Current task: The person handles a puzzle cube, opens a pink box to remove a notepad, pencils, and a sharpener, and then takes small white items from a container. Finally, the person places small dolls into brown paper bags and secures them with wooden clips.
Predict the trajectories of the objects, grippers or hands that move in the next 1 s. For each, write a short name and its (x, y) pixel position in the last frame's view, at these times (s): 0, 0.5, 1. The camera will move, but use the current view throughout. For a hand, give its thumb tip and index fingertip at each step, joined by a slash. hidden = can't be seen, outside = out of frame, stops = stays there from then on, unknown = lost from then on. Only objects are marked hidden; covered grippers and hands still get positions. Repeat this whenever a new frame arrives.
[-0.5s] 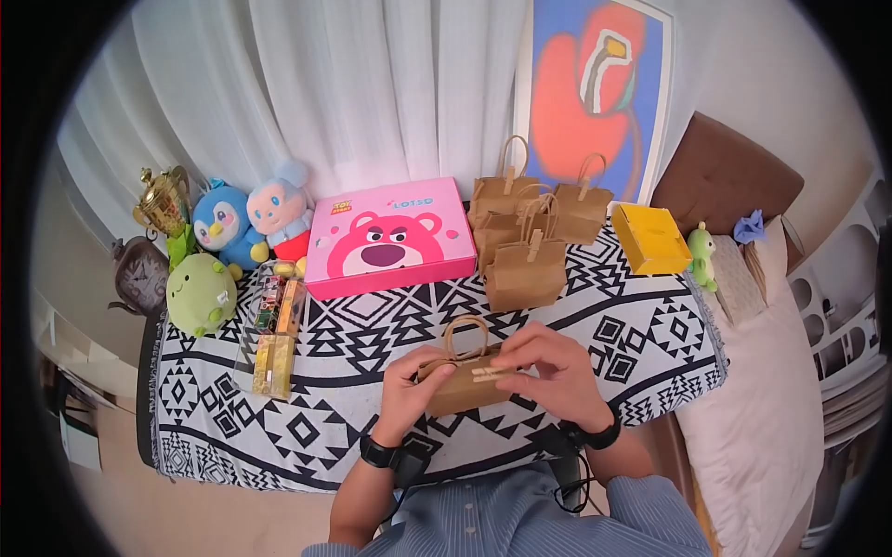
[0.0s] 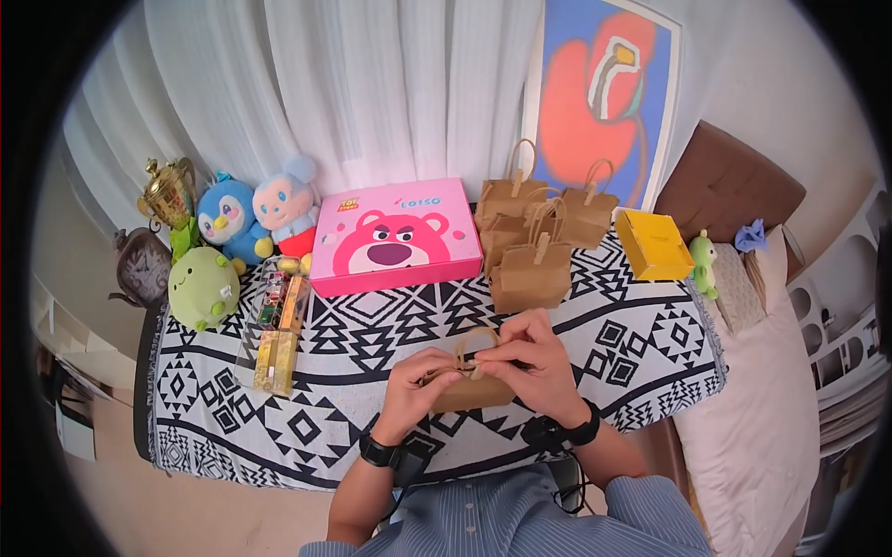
brown paper bag: (471, 389) (480, 385) (507, 390)
wooden clip: (470, 366) (467, 365) (500, 366)
left hand: (459, 378)/(457, 368) (452, 374)/(451, 365) (483, 391)/(482, 382)
right hand: (486, 368)/(482, 356) (493, 374)/(492, 340) (530, 365)/(528, 356)

